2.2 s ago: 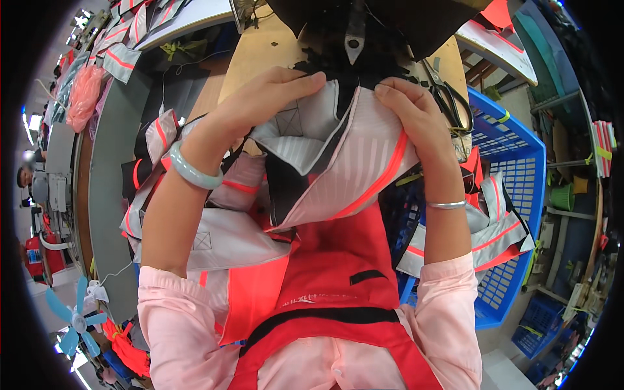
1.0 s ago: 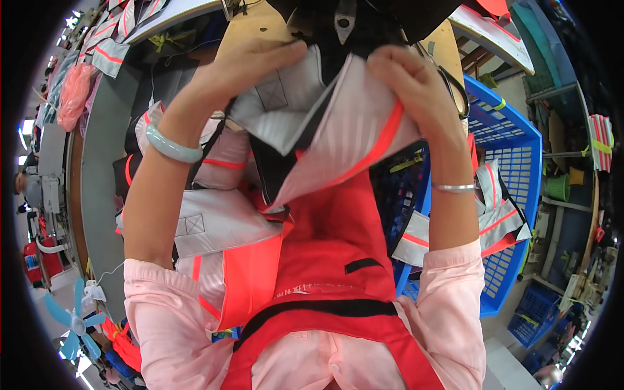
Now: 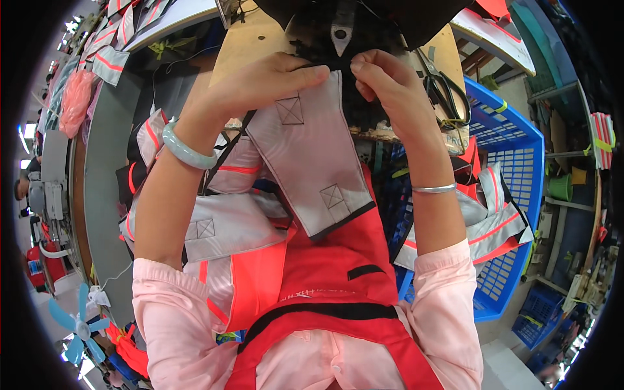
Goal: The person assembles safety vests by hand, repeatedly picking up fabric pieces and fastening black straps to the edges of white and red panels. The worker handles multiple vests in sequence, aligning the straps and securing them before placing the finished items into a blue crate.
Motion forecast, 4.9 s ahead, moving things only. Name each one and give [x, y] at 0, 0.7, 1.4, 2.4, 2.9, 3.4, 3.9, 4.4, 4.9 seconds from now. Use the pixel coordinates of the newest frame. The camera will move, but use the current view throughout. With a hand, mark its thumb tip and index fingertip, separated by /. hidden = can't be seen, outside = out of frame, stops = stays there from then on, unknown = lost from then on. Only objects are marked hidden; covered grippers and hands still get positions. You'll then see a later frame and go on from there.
grey and red safety vest: [310, 151] [315, 142] [344, 228] [304, 253] [306, 164] [319, 154] [299, 170] [309, 173] [306, 154]
left hand: [327, 74]/[314, 90] [323, 64]/[309, 78] [369, 157]/[324, 160] [278, 250]/[248, 215] [282, 93]/[267, 84] [276, 71]/[268, 72] [262, 99]/[259, 85] [285, 116]/[275, 97] [286, 87]/[286, 70]
right hand: [355, 64]/[352, 71] [361, 48]/[354, 54] [290, 189]/[286, 174] [388, 202]/[386, 189] [370, 79]/[370, 85] [367, 62]/[367, 65] [399, 120]/[392, 117] [360, 90]/[357, 93] [352, 61]/[349, 70]

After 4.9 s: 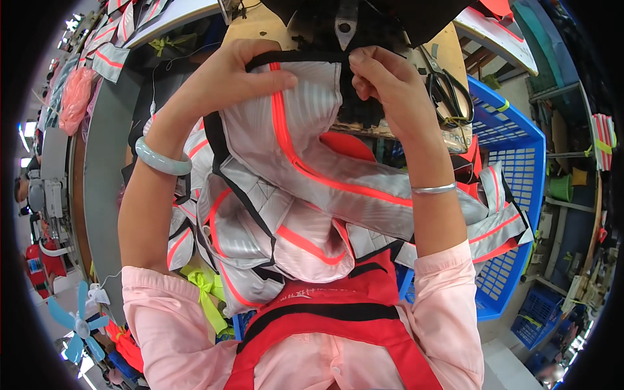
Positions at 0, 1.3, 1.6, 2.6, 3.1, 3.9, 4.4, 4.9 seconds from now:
grey and red safety vest: [307, 151] [301, 237] [307, 227] [261, 277] [316, 238] [322, 254] [329, 269] [364, 198]
bunch of linked safety vests: [210, 210] [210, 210] [210, 210] [152, 297] [155, 268] [164, 220] stops
left hand: [287, 83]/[287, 66] [327, 164]/[336, 155] [263, 193]/[265, 182] [102, 314]/[103, 308] unknown
right hand: [354, 57]/[351, 66] [305, 181]/[294, 171] [318, 192]/[327, 177] [285, 200]/[299, 182] [378, 212]/[387, 209] [382, 280]/[397, 274] [408, 208]/[406, 205] [393, 124]/[390, 131]

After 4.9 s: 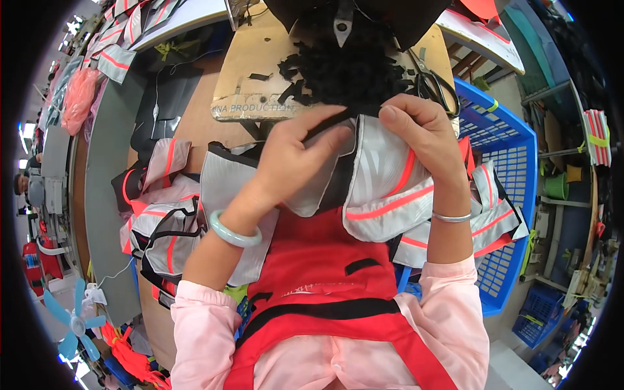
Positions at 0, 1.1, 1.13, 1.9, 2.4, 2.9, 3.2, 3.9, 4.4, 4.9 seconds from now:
grey and red safety vest: [361, 180] [330, 115] [329, 116] [325, 190] [330, 170] [334, 165] [334, 165] [360, 236] [374, 246] [360, 175]
grey and red safety vest: hidden hidden hidden [247, 216] [247, 216] [247, 216] [247, 216] [244, 222] [287, 197] [271, 142]
left hand: [342, 134]/[339, 115] [317, 51]/[321, 53] [317, 50]/[321, 52] [335, 97]/[331, 94] [332, 69]/[327, 66] [332, 60]/[328, 53] [329, 57]/[326, 52] [315, 196]/[312, 187] [286, 232]/[289, 225] [296, 71]/[297, 70]
right hand: [384, 112]/[381, 120] [366, 48]/[362, 63] [366, 48]/[363, 63] [359, 84]/[355, 83] [354, 60]/[350, 66] [356, 49]/[349, 53] [382, 40]/[369, 45] [333, 198]/[333, 188] [370, 207]/[371, 201] [359, 73]/[358, 83]

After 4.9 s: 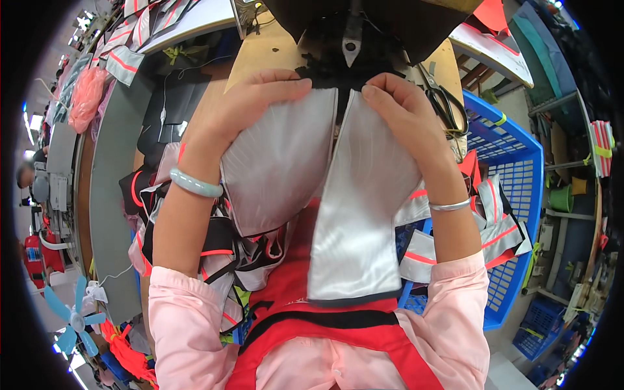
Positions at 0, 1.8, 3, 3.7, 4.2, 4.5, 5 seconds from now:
grey and red safety vest: [366, 195] [543, 285] [379, 304] stops
grey and red safety vest: [278, 161] [234, 263] [251, 277] [245, 296] [283, 256] [339, 289] [254, 316]
bunch of linked safety vests: [210, 239] [210, 239] [201, 258] [192, 258] [192, 247] [193, 240] [194, 228]
left hand: [305, 88]/[306, 85] [345, 296]/[333, 290] [220, 290]/[233, 280] [180, 286]/[192, 278] unknown
right hand: [368, 91]/[367, 101] [587, 287]/[600, 269] [391, 203]/[387, 179] [356, 202]/[354, 178] [417, 180]/[412, 158] [493, 247]/[489, 221] [365, 289]/[367, 276]

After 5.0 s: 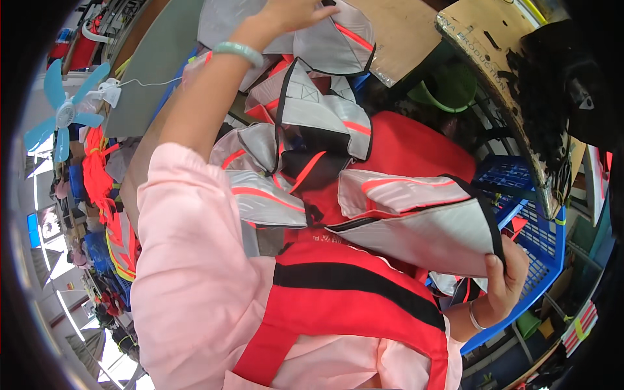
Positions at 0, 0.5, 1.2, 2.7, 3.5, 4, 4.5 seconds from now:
grey and red safety vest: [409, 219] [396, 225] [455, 186] [504, 115] [475, 184] [496, 162] [513, 130]
bunch of linked safety vests: [293, 78] [285, 57] stops
left hand: [334, 16]/outside [464, 230]/[479, 205] [522, 167]/[521, 159] [559, 82]/[547, 76] [487, 157]/[476, 154] [533, 120]/[525, 122] [556, 80]/[555, 88]
right hand: [483, 255]/[487, 244] [476, 228]/[479, 217] [535, 182]/[533, 176] [572, 111]/[565, 107] [517, 213]/[522, 204] [540, 161]/[536, 158] [563, 120]/[555, 116]

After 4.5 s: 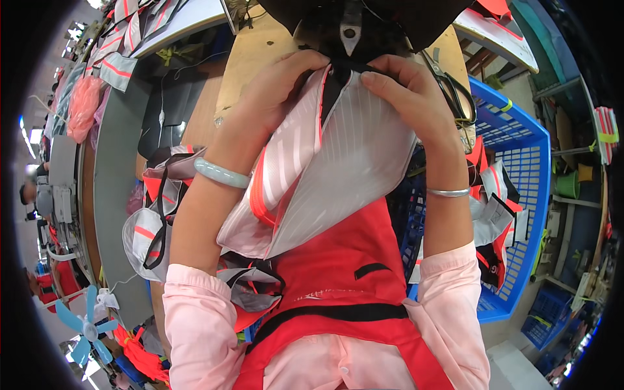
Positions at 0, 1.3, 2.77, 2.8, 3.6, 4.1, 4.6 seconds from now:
grey and red safety vest: [322, 161] [326, 224] [304, 168] [305, 164] [348, 253] [337, 222] [318, 171]
left hand: [319, 55]/[331, 58] [347, 162]/[348, 154] [326, 57]/[327, 53] [325, 56]/[326, 52] [358, 184]/[351, 179] [317, 134]/[319, 127] [304, 69]/[300, 65]
right hand: [367, 78]/[366, 78] [374, 160]/[379, 150] [372, 52]/[359, 55] [378, 50]/[363, 52] [385, 184]/[385, 155] [379, 123]/[375, 126] [365, 69]/[357, 76]

